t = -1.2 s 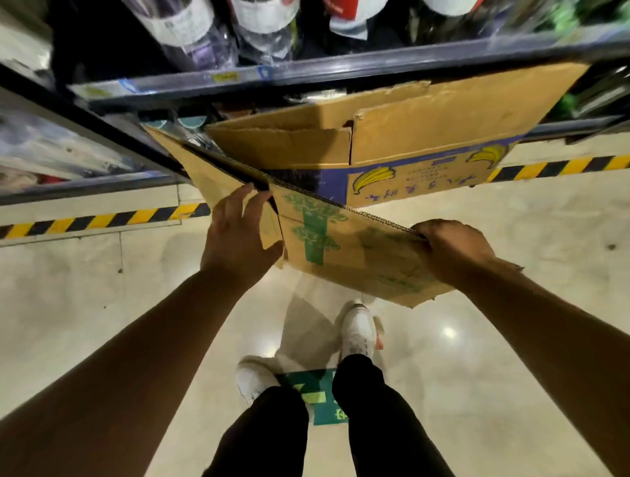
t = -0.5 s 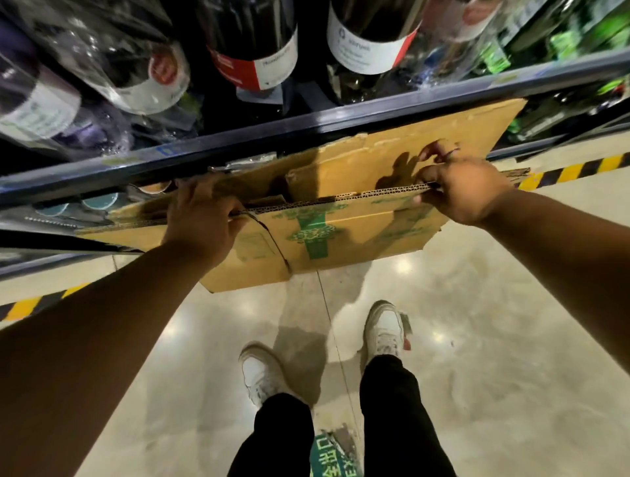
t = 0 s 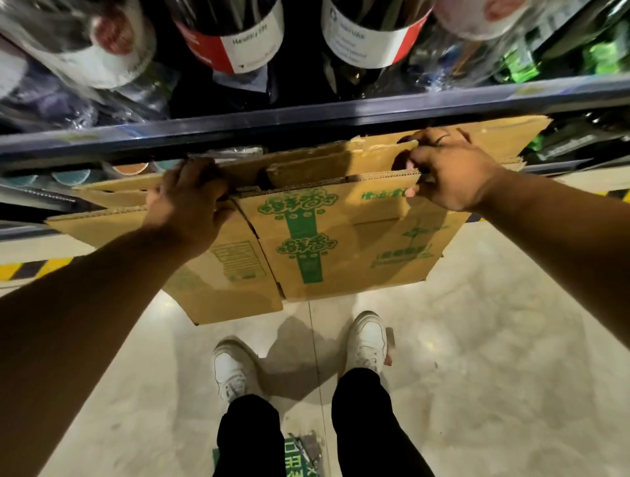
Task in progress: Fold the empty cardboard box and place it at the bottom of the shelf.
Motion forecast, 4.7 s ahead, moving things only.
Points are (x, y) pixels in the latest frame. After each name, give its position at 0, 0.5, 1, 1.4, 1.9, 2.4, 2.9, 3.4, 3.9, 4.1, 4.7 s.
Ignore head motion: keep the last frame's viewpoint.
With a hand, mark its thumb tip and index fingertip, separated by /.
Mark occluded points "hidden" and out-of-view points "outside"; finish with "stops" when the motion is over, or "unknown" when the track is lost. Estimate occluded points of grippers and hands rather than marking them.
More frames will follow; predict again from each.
flattened cardboard box with green print: (305, 241) (306, 272) (298, 288) (170, 435) hidden hidden hidden hidden hidden hidden hidden
flattened cardboard box with banana print: (340, 162) (335, 204) (317, 221) (243, 257) hidden hidden hidden hidden hidden hidden hidden
left hand: (225, 212)/(216, 190) (222, 256)/(201, 216) (224, 261)/(204, 249) outside unknown
right hand: (405, 191)/(407, 164) (412, 214)/(413, 174) (423, 238)/(429, 211) (415, 304)/(421, 225) unknown

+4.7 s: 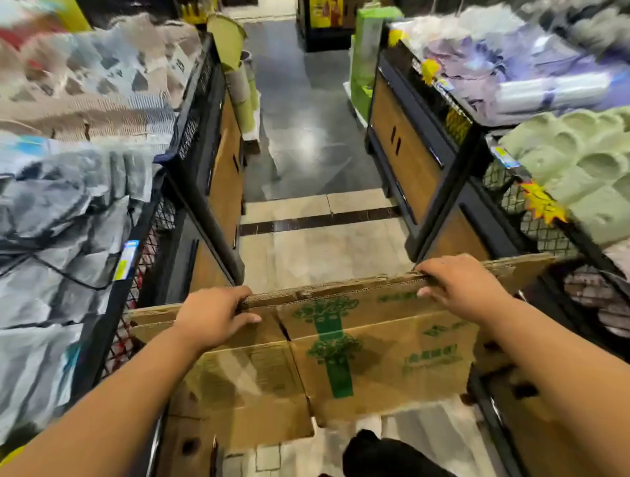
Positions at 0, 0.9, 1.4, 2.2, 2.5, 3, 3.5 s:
flattened cardboard box with green print: (333, 354) (280, 140) (265, 118) (249, 174) (250, 185) (252, 194) (255, 196)
flattened cardboard box with banana print: (343, 284) (277, 116) (253, 106) (239, 169) (239, 181) (237, 189) (235, 193)
left hand: (263, 317)/(250, 305) (241, 137)/(234, 138) (238, 128)/(231, 132) (238, 187)/(230, 194) (240, 199)/(233, 205) (236, 208)/(227, 214) (242, 214)/(228, 217)
right hand: (415, 292)/(413, 272) (309, 105)/(308, 101) (272, 91)/(270, 89) (246, 151)/(242, 153) (243, 163)/(241, 165) (242, 172)/(239, 173) (245, 176)/(237, 173)

